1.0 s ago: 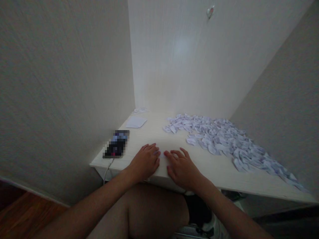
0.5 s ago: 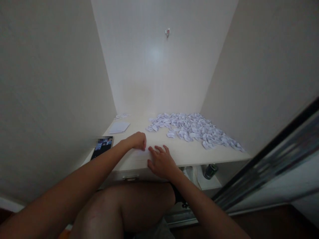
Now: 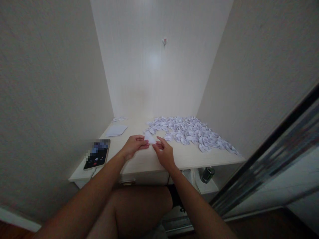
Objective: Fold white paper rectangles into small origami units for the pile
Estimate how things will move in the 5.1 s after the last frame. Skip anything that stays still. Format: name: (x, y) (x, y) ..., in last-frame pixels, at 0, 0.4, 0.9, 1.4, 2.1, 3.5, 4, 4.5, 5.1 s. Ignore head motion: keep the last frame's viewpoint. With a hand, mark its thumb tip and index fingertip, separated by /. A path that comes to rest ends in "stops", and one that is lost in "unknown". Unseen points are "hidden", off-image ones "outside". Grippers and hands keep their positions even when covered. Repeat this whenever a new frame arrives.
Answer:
small white folded paper: (151, 138) (146, 145) (144, 145) (144, 146) (146, 145) (146, 150) (146, 150) (147, 149) (150, 147)
left hand: (151, 141)/(147, 141) (151, 149)/(147, 149) (150, 148)/(148, 148) (150, 148)/(148, 148) (151, 149)/(148, 150) (148, 146)/(148, 150) stops
right hand: (153, 145)/(155, 137) (150, 145)/(146, 142) (149, 146)/(144, 142) (149, 147)/(144, 142) (150, 145)/(149, 145) (149, 148)/(150, 146) (151, 148)/(152, 145) (150, 152)/(145, 144) (151, 147)/(152, 151)

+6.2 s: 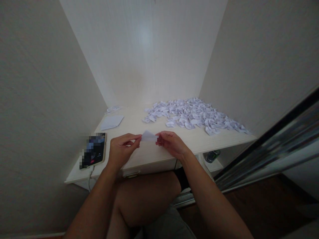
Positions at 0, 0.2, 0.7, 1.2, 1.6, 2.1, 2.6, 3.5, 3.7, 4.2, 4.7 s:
left hand: (142, 139)/(142, 136) (141, 140)/(143, 138) (140, 140)/(142, 138) (146, 137)/(145, 135) (143, 137)/(141, 137) (142, 137)/(143, 135) (144, 138)/(144, 138) (148, 137)/(145, 138) (148, 137)/(145, 138) (149, 136)/(142, 136) (147, 134)/(148, 137)
right hand: (160, 134)/(156, 137) (157, 136)/(155, 138) (152, 139)/(154, 138) (158, 134)/(157, 132) (160, 136)/(155, 135) (159, 134)/(155, 137) (158, 135)/(156, 136) (156, 135)/(158, 135) (156, 134)/(157, 135) stops

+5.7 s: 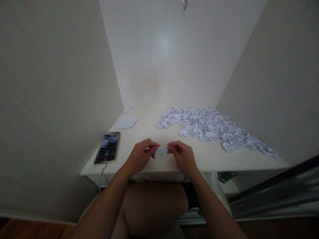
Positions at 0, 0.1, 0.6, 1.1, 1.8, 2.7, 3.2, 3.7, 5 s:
small white folded paper: (161, 151) (162, 151) (163, 152) (165, 151) (168, 158) (170, 159) (166, 154) (165, 151) (167, 148)
left hand: (157, 147)/(160, 147) (157, 148)/(160, 148) (159, 149)/(161, 148) (161, 147)/(161, 148) (163, 151)/(162, 157) (169, 157)/(169, 161) (170, 154)/(167, 150) (168, 152)/(167, 152) (165, 148)/(163, 146)
right hand: (168, 146)/(167, 146) (168, 146)/(167, 147) (170, 148)/(168, 149) (171, 147)/(167, 148) (173, 153)/(169, 155) (175, 152)/(171, 147) (168, 155)/(168, 149) (167, 151)/(166, 148) (167, 149)/(170, 150)

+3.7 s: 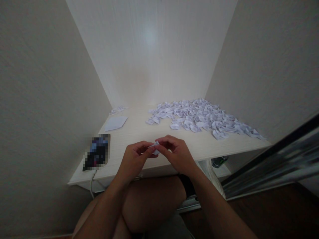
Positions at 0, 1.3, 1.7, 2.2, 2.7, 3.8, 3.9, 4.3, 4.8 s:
left hand: (157, 147)/(158, 147) (154, 144)/(153, 141) (153, 142)/(154, 144) (156, 145)/(156, 149) (155, 145)/(156, 147) (154, 145)/(148, 141) (154, 145)/(148, 141) (153, 145)/(150, 145) (152, 152)/(154, 148)
right hand: (157, 146)/(155, 144) (157, 144)/(160, 144) (157, 145)/(160, 145) (155, 147)/(158, 148) (155, 145)/(157, 147) (154, 147)/(158, 140) (155, 146)/(159, 139) (156, 147)/(155, 143) (157, 154)/(155, 147)

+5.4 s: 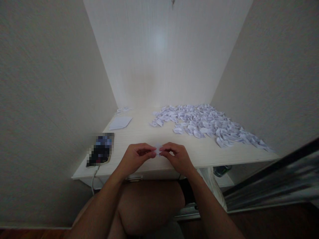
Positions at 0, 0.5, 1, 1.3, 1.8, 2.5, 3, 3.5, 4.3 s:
left hand: (157, 154)/(157, 150) (159, 150)/(158, 151) (161, 148)/(157, 147) (161, 148)/(157, 147) (161, 148)/(159, 148) (159, 149)/(154, 149) (159, 154)/(160, 148) (158, 150)/(159, 147) (160, 149)/(159, 148)
right hand: (160, 151)/(159, 152) (161, 149)/(161, 152) (163, 147)/(164, 145) (162, 148)/(163, 146) (162, 148)/(163, 149) (161, 147)/(164, 147) (161, 151)/(159, 148) (161, 151)/(159, 146) (161, 148)/(160, 153)

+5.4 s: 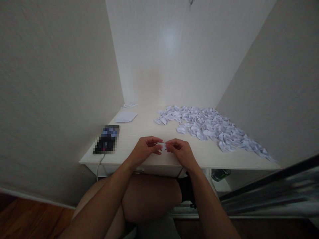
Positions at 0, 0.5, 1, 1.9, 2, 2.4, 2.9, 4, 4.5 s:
small white folded paper: (163, 146) (165, 142) (166, 144) (161, 147) (160, 148) (159, 144) (158, 142) (161, 141) (163, 141)
left hand: (164, 146)/(163, 141) (161, 141)/(162, 139) (163, 146)/(163, 142) (160, 148)/(159, 145) (160, 148)/(159, 146) (161, 143)/(157, 143) (158, 139)/(157, 137) (163, 143)/(160, 141) (161, 140)/(160, 140)
right hand: (165, 145)/(165, 145) (169, 144)/(166, 141) (169, 145)/(168, 146) (163, 150)/(162, 146) (162, 151)/(161, 146) (161, 144)/(161, 144) (160, 142)/(157, 142) (161, 145)/(163, 142) (165, 143)/(165, 142)

